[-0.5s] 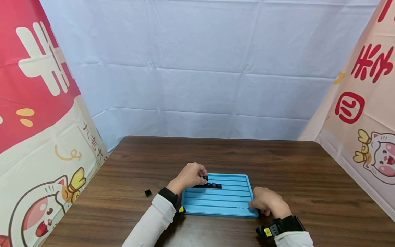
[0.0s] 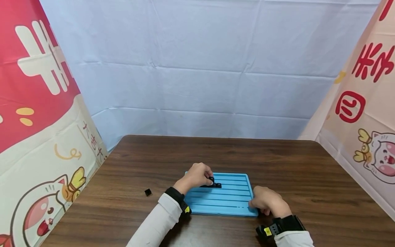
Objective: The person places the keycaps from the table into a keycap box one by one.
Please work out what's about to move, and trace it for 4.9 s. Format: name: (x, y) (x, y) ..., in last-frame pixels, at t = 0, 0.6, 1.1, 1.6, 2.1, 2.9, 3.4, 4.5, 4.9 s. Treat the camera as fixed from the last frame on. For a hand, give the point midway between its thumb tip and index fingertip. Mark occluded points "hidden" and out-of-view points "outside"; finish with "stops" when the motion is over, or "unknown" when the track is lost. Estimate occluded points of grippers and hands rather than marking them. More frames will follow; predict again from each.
black keycap: (212, 180) (218, 180) (223, 182) (226, 183) (225, 183) (225, 182) (225, 185) stops
left hand: (217, 180) (223, 180) (228, 183) (231, 184) (230, 184) (229, 183) (230, 186) stops

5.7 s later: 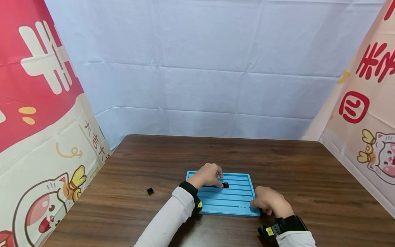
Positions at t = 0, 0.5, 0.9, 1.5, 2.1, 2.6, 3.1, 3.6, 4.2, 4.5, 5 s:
left hand: (227, 182) (226, 180) (221, 180) (209, 181) (201, 182) (195, 182) (187, 183) (177, 184) (168, 187) (164, 190) (158, 192)

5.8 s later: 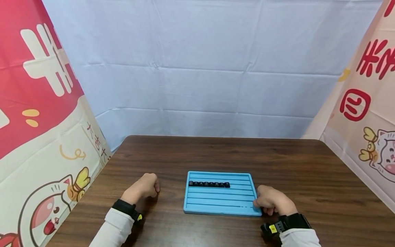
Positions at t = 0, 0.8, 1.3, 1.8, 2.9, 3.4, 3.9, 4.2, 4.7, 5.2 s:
black keycap: hidden hidden hidden hidden (158, 177) (161, 176) (163, 177) (164, 177) (168, 175) (176, 175)
left hand: (160, 193) (159, 184) (160, 179) (163, 179) (164, 179) (166, 178) (167, 178) (169, 178) (173, 177) (181, 177)

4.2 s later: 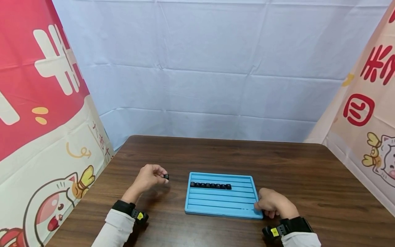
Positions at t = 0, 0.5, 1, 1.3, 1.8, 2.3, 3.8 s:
black keycap: (167, 177) (171, 176) (178, 176) (183, 175) (186, 175) (193, 176) (219, 179)
left hand: (171, 178) (176, 178) (183, 177) (188, 176) (191, 177) (198, 178) (224, 181)

